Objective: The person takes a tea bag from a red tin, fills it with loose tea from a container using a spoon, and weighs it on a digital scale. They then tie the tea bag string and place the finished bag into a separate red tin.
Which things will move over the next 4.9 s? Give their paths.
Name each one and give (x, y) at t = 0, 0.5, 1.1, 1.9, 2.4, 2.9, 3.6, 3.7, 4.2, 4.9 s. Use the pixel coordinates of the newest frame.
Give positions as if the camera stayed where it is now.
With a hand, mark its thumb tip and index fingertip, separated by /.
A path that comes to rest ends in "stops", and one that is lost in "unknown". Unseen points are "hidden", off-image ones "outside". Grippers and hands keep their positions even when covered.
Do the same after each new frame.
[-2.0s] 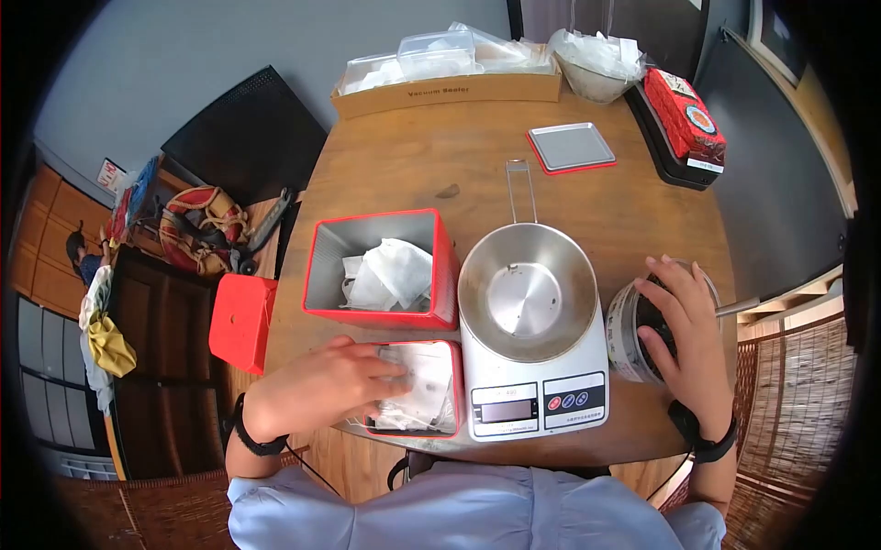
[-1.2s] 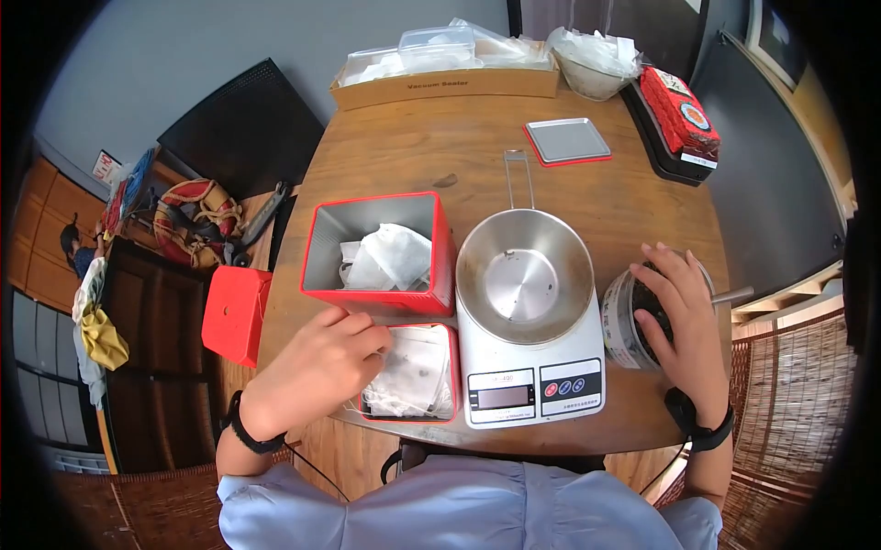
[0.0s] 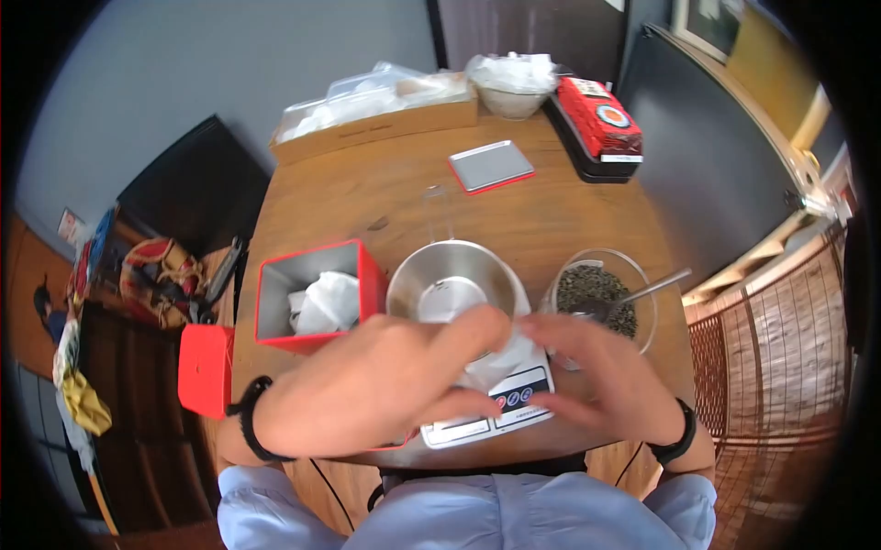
white drawstring tea bag: (498, 360) (509, 359) (513, 362) (510, 370) (513, 378) (518, 346) (514, 328) (513, 328) (514, 322) (511, 316)
left hand: (477, 416)/(476, 340) (529, 395)/(568, 302) (527, 383)/(559, 326) (527, 409)/(564, 326) (501, 405)/(559, 343) (507, 373)/(546, 305) (492, 351)/(528, 292) (492, 350)/(529, 290) (494, 344)/(529, 289) (490, 344)/(526, 281)
right hand: (532, 398)/(523, 332) (527, 370)/(519, 353) (557, 383)/(566, 364) (558, 376)/(569, 362) (568, 396)/(586, 389) (566, 380)/(571, 360) (646, 298)/(652, 267) (648, 303)/(655, 279) (644, 307)/(651, 299) (645, 310)/(649, 302)

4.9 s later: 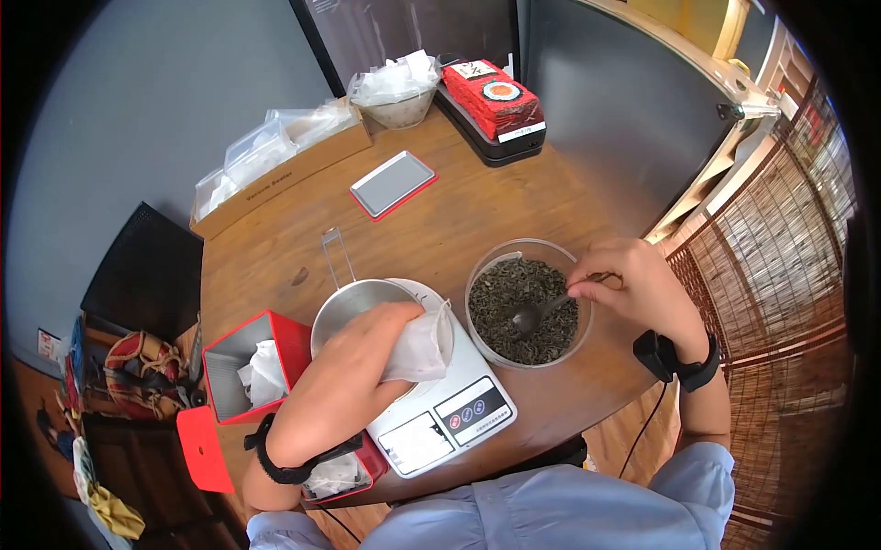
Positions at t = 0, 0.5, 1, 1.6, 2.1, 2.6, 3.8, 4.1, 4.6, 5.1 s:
white drawstring tea bag: (420, 346) (442, 309) (454, 316) (451, 289) (479, 303) (467, 316) (472, 344) (456, 356) (466, 367) (444, 374)
metal spoon: (562, 300) (591, 258) (551, 267) (605, 210) (525, 292) stops
left hand: (406, 380)/(418, 311) (458, 342)/(451, 287) (477, 344)/(480, 276) (468, 335)/(458, 267) (470, 352)/(479, 288) (474, 369)/(442, 224) (419, 351)/(425, 324) (417, 352)/(421, 342) (362, 390)/(367, 390) (329, 401)/(344, 431)
right hand: (575, 293)/(577, 283) (611, 244)/(611, 240) (568, 271)/(583, 248) (636, 206)/(653, 186) (524, 341)/(522, 310) (474, 323)/(450, 308) (469, 343)/(462, 329) (439, 376)/(447, 346) (452, 365)/(454, 357) (422, 392)/(420, 375)

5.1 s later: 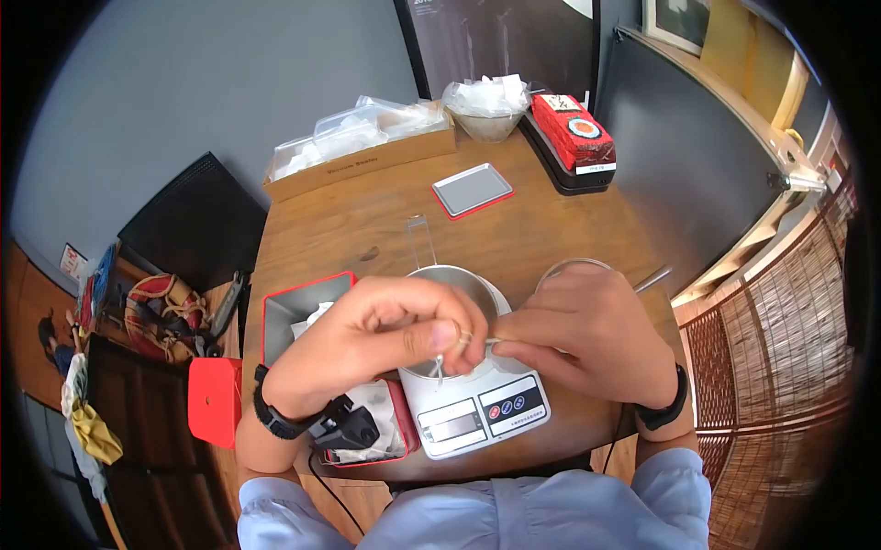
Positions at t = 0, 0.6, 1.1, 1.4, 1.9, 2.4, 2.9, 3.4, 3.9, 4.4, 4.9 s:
white drawstring tea bag: (507, 357) (438, 322) (445, 320) (397, 292) (312, 313) stops
white drawstring tea bag: hidden hidden hidden hidden (346, 403) (358, 410) (362, 392) (431, 386) (469, 393) (499, 377) (525, 331)
left hand: (464, 328)/(454, 365) (399, 351)/(400, 352) (388, 349)/(400, 345) (324, 320)/(341, 298) (307, 420)/(321, 400) (325, 437)/(333, 427) (334, 418)/(330, 398) (411, 434)/(398, 390) (459, 420)/(488, 350) (496, 406)/(531, 351) (502, 347)/(534, 295)
right hand: (503, 357)/(506, 341) (545, 319)/(538, 280) (602, 298)/(599, 281) (591, 297)/(587, 278) (592, 311)/(583, 283) (593, 305)/(589, 278) (522, 379)/(500, 351) (463, 410)/(451, 392) (502, 394)/(482, 376) (548, 375)/(537, 361) (604, 313)/(594, 264)

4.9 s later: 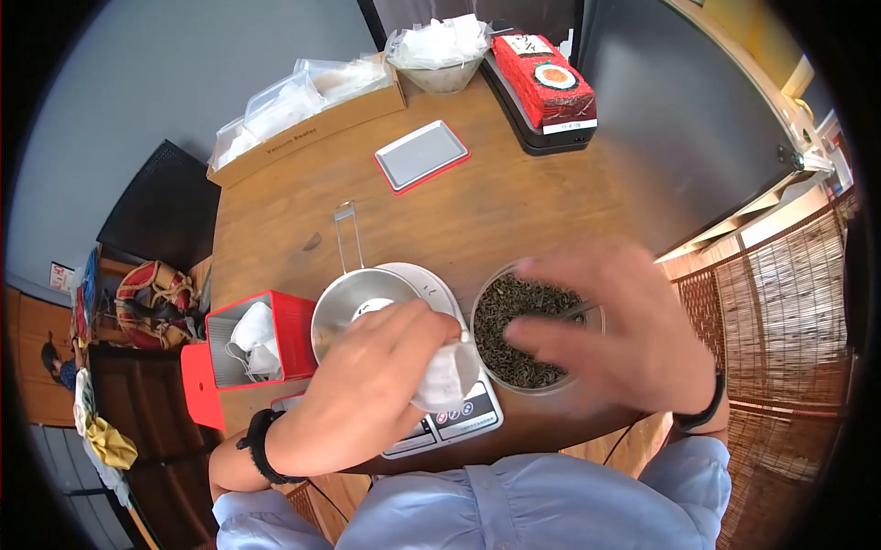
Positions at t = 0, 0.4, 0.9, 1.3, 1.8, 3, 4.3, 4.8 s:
white drawstring tea bag: (445, 374) (461, 338) (470, 326) (481, 319) (498, 319) (460, 323) (468, 334) (520, 352)
metal spoon: (575, 311) (585, 298) (582, 300) (620, 268) (608, 272) (575, 296) (617, 275) (578, 300)
left hand: (419, 390)/(452, 337) (436, 351)/(465, 299) (448, 337)/(473, 285) (478, 337)/(486, 281) (494, 339)/(504, 271) (492, 356)/(484, 284) (484, 350)/(478, 294) (490, 375)/(536, 287)
right hand: (544, 363)/(529, 314) (609, 298)/(617, 281) (600, 298)/(609, 283) (651, 256)/(658, 248) (629, 289)/(652, 254) (586, 295)/(595, 284) (675, 299)/(697, 280) (593, 302)/(597, 282)

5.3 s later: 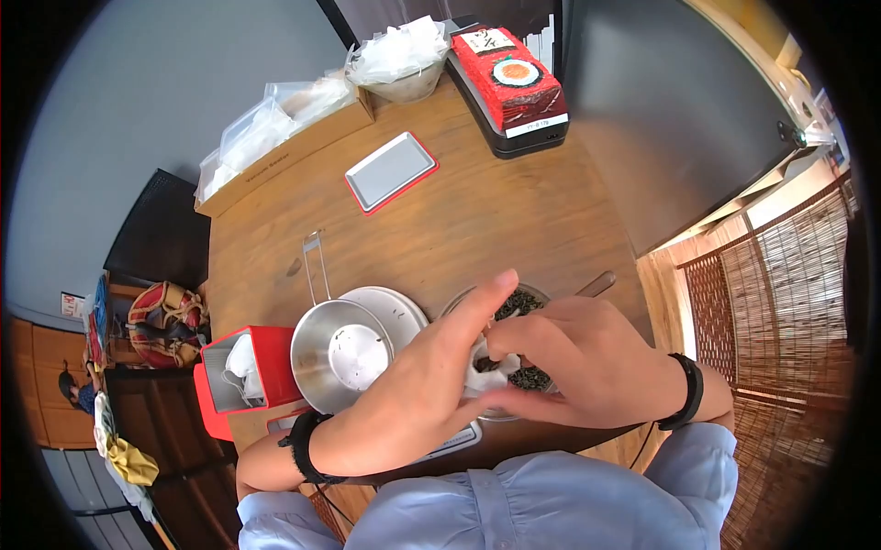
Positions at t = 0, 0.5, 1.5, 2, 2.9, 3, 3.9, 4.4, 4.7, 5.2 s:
white drawstring tea bag: (489, 371) (485, 380) (465, 410) (400, 392) (319, 363) (325, 362) (247, 363) stops
white drawstring tea bag: hidden hidden hidden hidden hidden hidden hidden (294, 441) (262, 453) (257, 449)
left hand: (498, 394)/(502, 269) (452, 378)/(460, 366) (441, 436)/(459, 367) (363, 463)/(382, 461) (286, 410)/(289, 392) (300, 407)/(304, 389) (210, 436)/(211, 423) (283, 466)/(288, 455) (254, 457)/(248, 444) (252, 445)/(234, 421)
right hand: (494, 416)/(488, 341) (515, 375)/(496, 343) (460, 421)/(447, 400) (449, 429)/(436, 415) (492, 366)/(471, 337) (490, 369)/(469, 344) (474, 364)/(462, 351) (473, 350)/(456, 333) (469, 348)/(455, 333) (446, 374)/(424, 361)

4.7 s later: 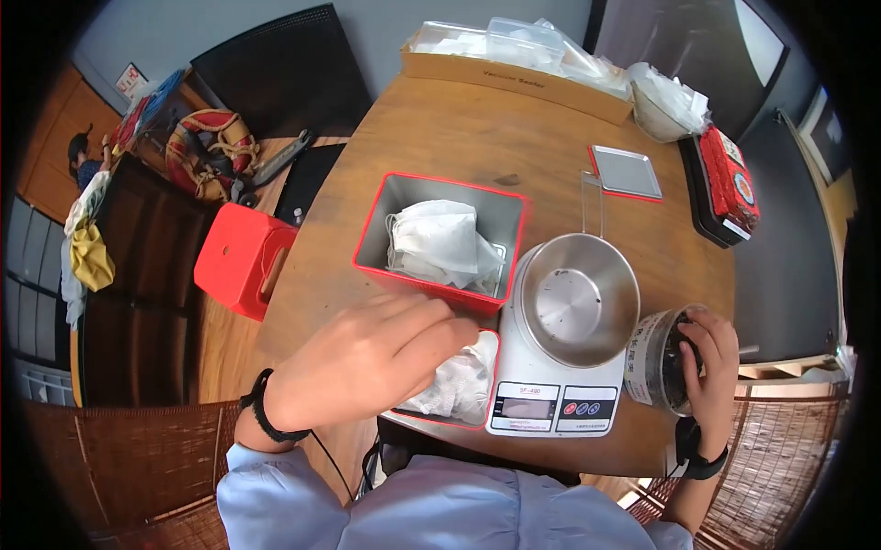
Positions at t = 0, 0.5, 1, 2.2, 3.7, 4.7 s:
white drawstring tea bag: (465, 360) (549, 351) (587, 367) (669, 360) (691, 338) (718, 314)
metal spoon: (674, 363) (674, 363) (674, 363) (699, 356) (735, 350) (697, 362)
left hand: (422, 360)/(457, 339) (512, 344)/(572, 298) (542, 389)/(598, 383) (635, 365)/(689, 334) (668, 359)/(704, 310) (726, 373)/(733, 321)
right hand: (687, 346)/(689, 330) (698, 354)/(705, 335) (602, 429)/(613, 404) (745, 344)/(764, 319) (782, 345)/(789, 346) (733, 357)/(740, 353)

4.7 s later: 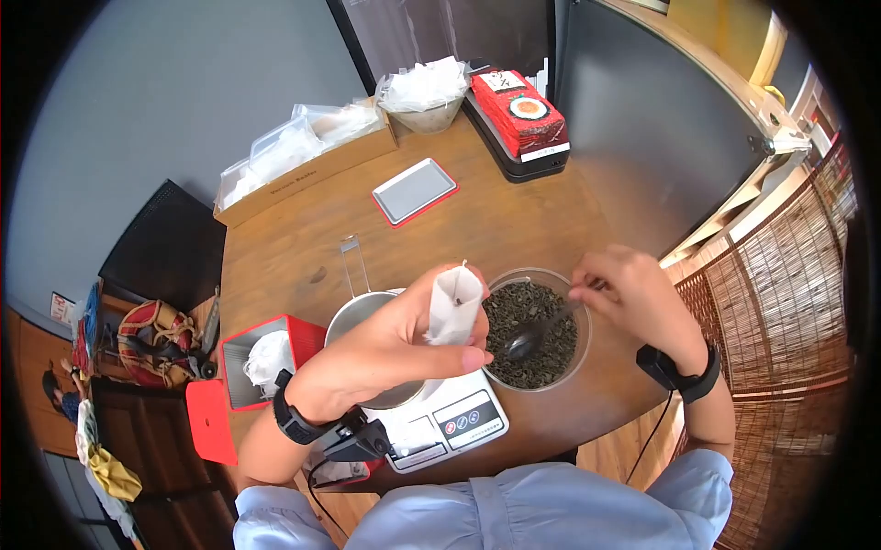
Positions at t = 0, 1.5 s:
white drawstring tea bag: (453, 307) (366, 338)
metal spoon: (560, 315) (486, 353)
left hand: (481, 365)/(482, 297) (316, 381)/(305, 341)
right hand: (578, 296)/(588, 283) (459, 305)/(437, 269)

